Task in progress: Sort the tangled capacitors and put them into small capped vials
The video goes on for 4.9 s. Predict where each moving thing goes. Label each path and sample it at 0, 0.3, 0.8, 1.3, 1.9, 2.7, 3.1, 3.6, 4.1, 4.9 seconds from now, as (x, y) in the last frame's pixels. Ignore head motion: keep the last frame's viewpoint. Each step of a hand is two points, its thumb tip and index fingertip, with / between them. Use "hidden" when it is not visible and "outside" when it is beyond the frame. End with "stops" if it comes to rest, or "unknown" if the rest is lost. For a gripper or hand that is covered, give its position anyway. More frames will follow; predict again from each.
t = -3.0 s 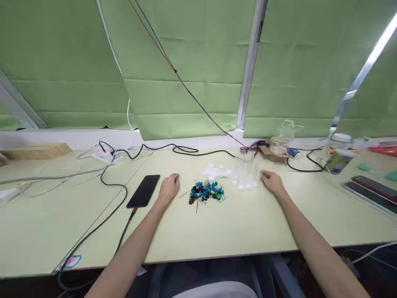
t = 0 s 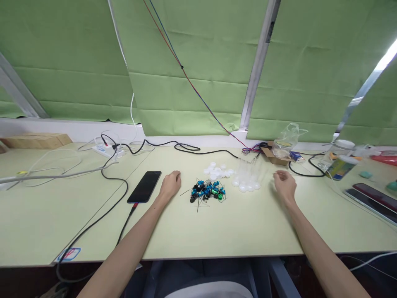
green capacitor with wire leads: (220, 197) (220, 197) (220, 197) (220, 194) (207, 182) (205, 183) (206, 179) stops
left hand: (178, 176)/(182, 174) (178, 176)/(181, 172) (179, 176)/(182, 174) (180, 176)/(183, 175) (210, 190)/(210, 181) (208, 183)/(210, 181) (206, 177)/(209, 177) stops
right hand: (276, 174)/(275, 172) (246, 181)/(245, 179) (220, 194)/(223, 195) (220, 196)/(220, 197) (208, 181)/(210, 184) (217, 184)/(218, 187) (218, 190)/(216, 190) (218, 199)/(213, 196) (220, 196)/(213, 197) (201, 207)/(197, 209)

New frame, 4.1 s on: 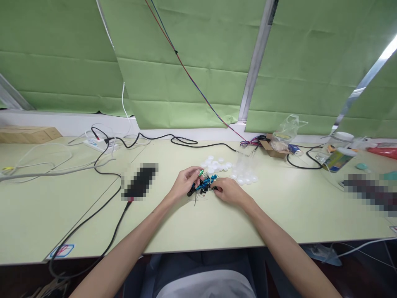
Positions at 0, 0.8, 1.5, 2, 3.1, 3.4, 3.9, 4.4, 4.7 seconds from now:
right hand: (218, 190)/(211, 191) (198, 201)/(194, 203) (200, 198)/(202, 201) (204, 196)/(203, 199) (206, 194)/(206, 199) (208, 182)/(209, 184) (212, 175)/(214, 175) (215, 174)/(212, 173) (216, 175)/(213, 175)

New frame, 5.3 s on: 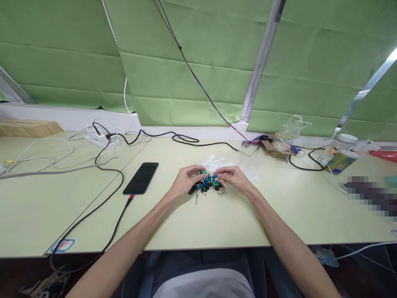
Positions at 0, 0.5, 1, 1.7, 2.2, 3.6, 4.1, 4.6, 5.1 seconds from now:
left hand: (208, 175)/(207, 171) (207, 176)/(207, 173) (208, 176)/(209, 174) (209, 177)/(208, 175) (209, 178)/(209, 175) (205, 170)/(204, 172) (203, 167)/(201, 170) (201, 166)/(200, 169) (199, 165)/(200, 169)
right hand: (217, 175)/(214, 175) (217, 177)/(214, 177) (217, 177)/(214, 176) (221, 167)/(216, 171) (220, 167)/(215, 171) (216, 169)/(216, 172) (217, 175)/(209, 174) (212, 169)/(208, 168) (210, 168)/(207, 170)

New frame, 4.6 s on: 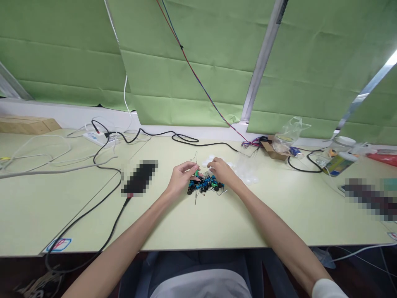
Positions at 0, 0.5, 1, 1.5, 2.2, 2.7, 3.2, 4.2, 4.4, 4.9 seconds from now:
right hand: (211, 169)/(208, 168) (209, 168)/(207, 171) (210, 169)/(207, 171) (208, 169)/(207, 170) (206, 170)/(207, 170) (205, 168)/(206, 170) (203, 165)/(207, 167) unknown

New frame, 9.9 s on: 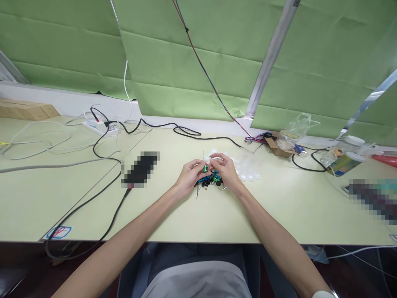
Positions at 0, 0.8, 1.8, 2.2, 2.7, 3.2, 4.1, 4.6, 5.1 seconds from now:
right hand: (210, 160)/(211, 157) (210, 163)/(209, 160) (207, 164)/(208, 160) (206, 165)/(206, 160) (208, 164)/(204, 160) stops

